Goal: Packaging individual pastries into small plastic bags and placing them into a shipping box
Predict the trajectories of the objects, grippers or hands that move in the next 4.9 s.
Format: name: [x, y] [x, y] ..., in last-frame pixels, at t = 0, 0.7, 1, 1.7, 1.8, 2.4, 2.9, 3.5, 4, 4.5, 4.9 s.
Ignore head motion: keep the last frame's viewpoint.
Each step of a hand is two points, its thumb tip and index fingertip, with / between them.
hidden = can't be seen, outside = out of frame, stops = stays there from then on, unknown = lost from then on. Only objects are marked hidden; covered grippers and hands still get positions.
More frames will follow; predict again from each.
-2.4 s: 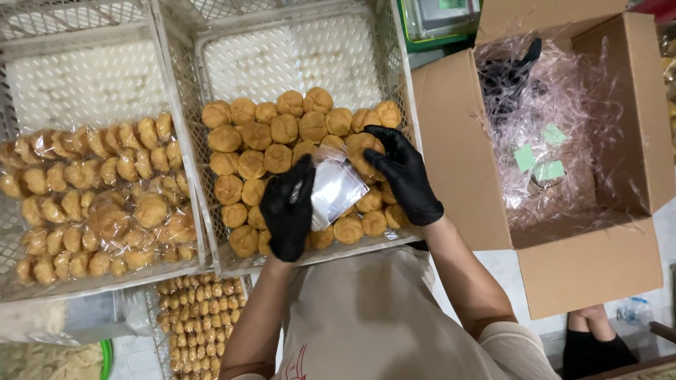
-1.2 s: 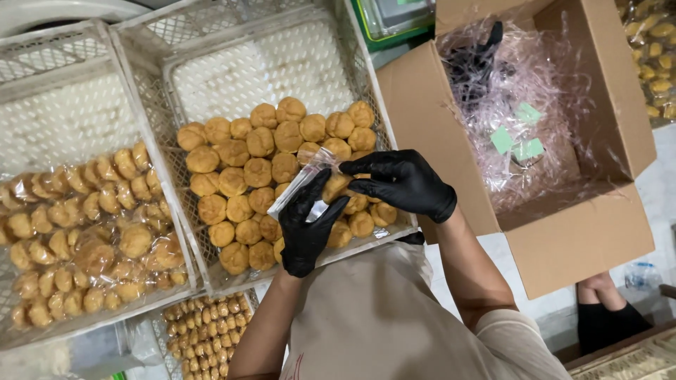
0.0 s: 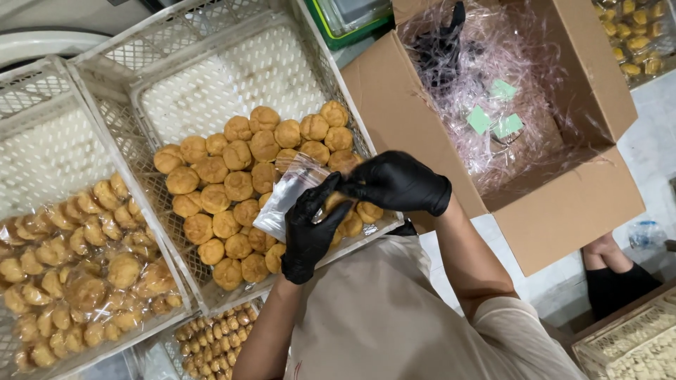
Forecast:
stack of clear plastic bags: [287, 198] [290, 198] [290, 198] [282, 202] [278, 203] [287, 214] [287, 214] [287, 214] [296, 199] [286, 207] [282, 202]
round golden pastry: [336, 203] [357, 212] [354, 206] [337, 202] [331, 205] [162, 217] [134, 236] stops
round golden pastry: hidden hidden hidden hidden hidden hidden hidden [292, 182] [318, 169] [310, 180] [316, 190]
small clear plastic bag: [336, 201] [357, 209] [354, 206] [336, 200] [330, 203] [162, 217] [134, 236] stops
small clear plastic bag: hidden hidden hidden hidden hidden hidden hidden hidden [299, 185] [305, 183] [313, 191]
left hand: [350, 202]/[335, 177] [363, 195]/[356, 167] [351, 190]/[351, 166] [322, 191]/[322, 171] [316, 191]/[315, 173] [175, 221]/[133, 212] [245, 187]/[171, 169] [267, 180]/[253, 172] [300, 189]/[296, 180] [317, 201]/[291, 178] [331, 204]/[305, 178]
right hand: [347, 195]/[352, 189] [356, 177]/[364, 166] [544, 102]/[544, 94] [344, 202]/[348, 179] [336, 201]/[339, 173] [309, 164]/[303, 157] [258, 120]/[261, 103] [282, 191]/[273, 171] [317, 159]/[319, 137] [312, 198]/[305, 162] [322, 201]/[314, 182]

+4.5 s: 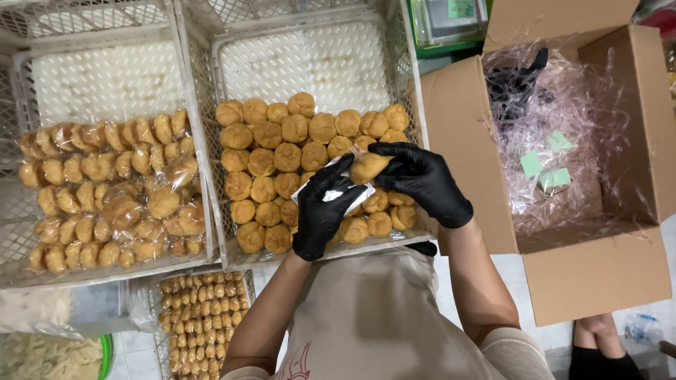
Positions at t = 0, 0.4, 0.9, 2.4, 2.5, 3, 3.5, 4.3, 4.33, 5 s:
round golden pastry: [369, 167] [373, 178] [378, 187] [394, 204] [389, 204] [395, 195] [370, 197] [252, 178] [248, 177] [148, 162]
round golden pastry: hidden hidden hidden hidden hidden hidden hidden [383, 120] [381, 124] [362, 143]
small clear plastic bag: [362, 169] [369, 178] [376, 187] [394, 202] [389, 202] [395, 195] [369, 195] [252, 177] [247, 177] [148, 162]
left hand: [366, 190]/[350, 160] [378, 196]/[364, 164] [386, 199]/[370, 166] [402, 202]/[405, 167] [396, 201]/[403, 168] [389, 191]/[397, 157] [368, 186]/[372, 172] [184, 156]/[139, 131] [203, 154]/[144, 127] [331, 160]/[326, 147]
right hand: [367, 184]/[370, 149] [378, 189]/[378, 168] [386, 182]/[385, 168] [474, 174]/[480, 169] [550, 185]/[560, 173] [613, 176]/[584, 176] [392, 188]/[398, 162] [375, 129]/[375, 123] [374, 130]/[374, 119] [360, 161]/[365, 126]

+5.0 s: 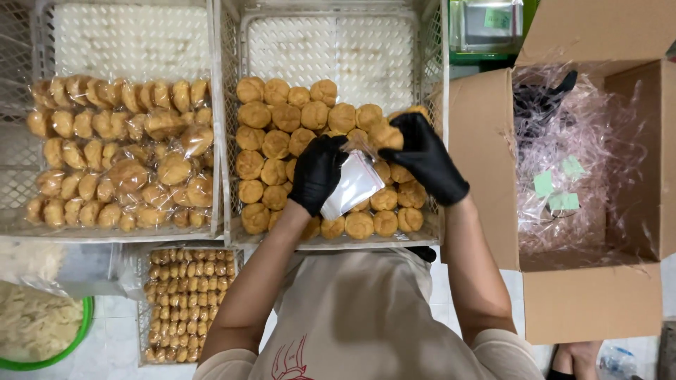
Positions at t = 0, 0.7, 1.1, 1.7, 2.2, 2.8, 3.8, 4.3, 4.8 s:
stack of clear plastic bags: [351, 184] [351, 184] [356, 176] [359, 176] [341, 175] stops
round golden pastry: [386, 137] [373, 165] [395, 158] [406, 157] [387, 165] [383, 194] [404, 205] [404, 192] [392, 200]
small clear plastic bag: hidden [348, 173] [367, 166] [380, 166] [382, 167] [384, 192] [404, 205] [404, 192] [392, 200]
left hand: [349, 151]/[345, 137] [343, 149]/[338, 140] [375, 173]/[380, 156] [369, 173]/[373, 154] [389, 187]/[378, 152] [387, 176]/[386, 154] [403, 184]/[414, 168] [404, 177]/[416, 166] [380, 182]/[392, 169]
right hand: [381, 155]/[391, 120] [362, 167]/[373, 148] [398, 146]/[411, 141] [419, 141]/[422, 140] [392, 171]/[402, 148] [404, 175]/[400, 166] [634, 192]/[624, 185] [483, 194]/[489, 171] [414, 194]/[410, 181]

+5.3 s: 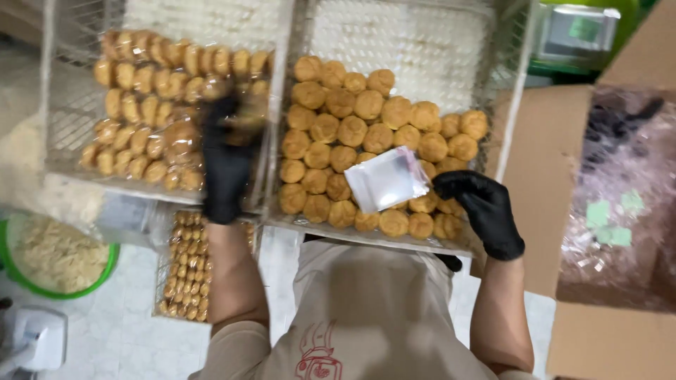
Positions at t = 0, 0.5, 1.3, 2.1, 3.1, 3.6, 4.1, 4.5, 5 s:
stack of clear plastic bags: [387, 179] [387, 179] [387, 179] [384, 170] [378, 170] [377, 174] [382, 169] [376, 167] [378, 164]
round golden pastry: [473, 125] [466, 123] [452, 144] [433, 164] [433, 203] [439, 222] [442, 202] [436, 187] [418, 189]
small clear plastic bag: hidden hidden [401, 171] [436, 163] [448, 200] [451, 219] [451, 202] [441, 187] [421, 186]
left hand: [294, 147]/[258, 106] [412, 166]/[378, 122] [400, 164]/[393, 150] [434, 182]/[423, 147] [437, 184]/[439, 163] [454, 210]/[458, 186] [454, 184]/[460, 167] [431, 179]/[449, 160] [413, 168]/[421, 155]
right hand: [449, 189]/[446, 175] [462, 128]/[463, 117] [455, 141]/[464, 115] [446, 179]/[456, 152] [469, 183]/[470, 182] [463, 188]/[475, 184] outside [531, 177]/[523, 168] [430, 190]/[442, 146]

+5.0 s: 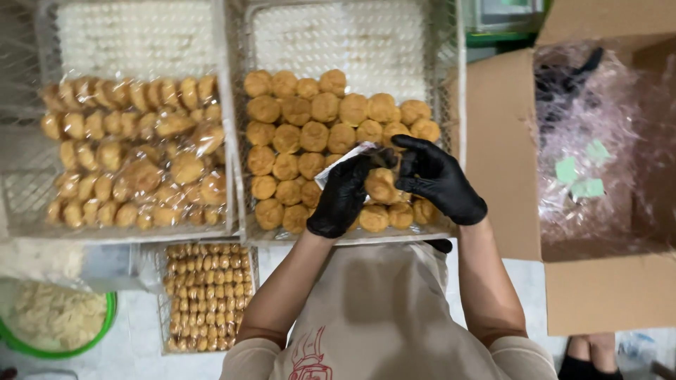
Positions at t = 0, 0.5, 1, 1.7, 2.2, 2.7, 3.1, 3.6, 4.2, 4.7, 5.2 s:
stack of clear plastic bags: [345, 166] [362, 171] [360, 176] [360, 176] [367, 166] [356, 167] [355, 171] [356, 170] [352, 170] [355, 168] [347, 169]
round golden pastry: [383, 186] [361, 215] [145, 131] [145, 142] stops
round golden pastry: hidden hidden hidden [386, 163] [406, 146] [395, 159] [400, 182] [390, 191] [394, 203] [396, 202] [386, 190]
small clear plastic bag: [383, 183] [361, 212] [145, 131] [145, 142] stops
small clear plastic bag: hidden hidden hidden [359, 172] [381, 158] [388, 161] [397, 182] [390, 189] [395, 200] [397, 200] [386, 190]
left hand: [377, 165]/[381, 151] [340, 170]/[338, 163] [287, 150]/[213, 126] [358, 146]/[342, 133] [392, 168]/[398, 149] [397, 177]/[387, 146] [405, 196]/[405, 161] [415, 199]/[410, 167] [411, 194]/[408, 159] [411, 189]/[415, 156] [383, 162]/[394, 145]
right hand: [396, 184]/[399, 139] [388, 201]/[383, 199] [390, 116]/[397, 83] [380, 174]/[378, 141] [407, 142]/[432, 124] [408, 167]/[414, 145] [413, 183]/[412, 166] [412, 185]/[408, 176] [410, 170]/[422, 161] [627, 183]/[626, 173] [576, 169]/[558, 165]

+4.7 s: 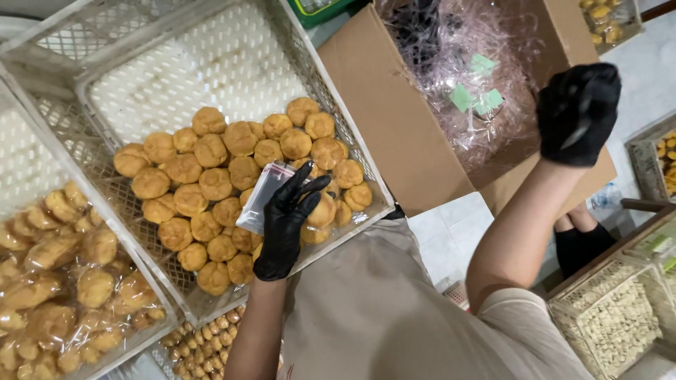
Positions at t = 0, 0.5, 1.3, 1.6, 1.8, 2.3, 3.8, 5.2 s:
stack of clear plastic bags: [265, 198] [262, 200] [260, 203] [269, 204] [269, 204] [269, 204] [277, 192] [261, 209]
round golden pastry: [320, 210] [310, 201] [284, 242] [34, 260] [53, 311] stops
round golden pastry: [303, 111] [303, 111] [303, 111] [303, 111] [303, 111] [304, 112] [291, 151] [315, 207]
small clear plastic bag: [320, 208] [310, 201] [283, 241] [34, 260] [53, 311] stops
small clear plastic bag: hidden hidden hidden hidden hidden hidden [275, 184] [315, 205]
left hand: [321, 197]/[308, 164] [284, 182]/[290, 159] [274, 227]/[266, 231] [242, 217]/[230, 213] [219, 209]/[198, 203] [275, 187]/[252, 169] [271, 189]/[269, 185] [337, 206]/[317, 178]
right hand: [509, 91]/[504, 82] [448, 109]/[434, 111] [306, 221]/[295, 214] [298, 162]/[293, 153] [283, 127]/[276, 123] [288, 117]/[272, 87] [288, 151]/[295, 121] [339, 193]/[341, 187]

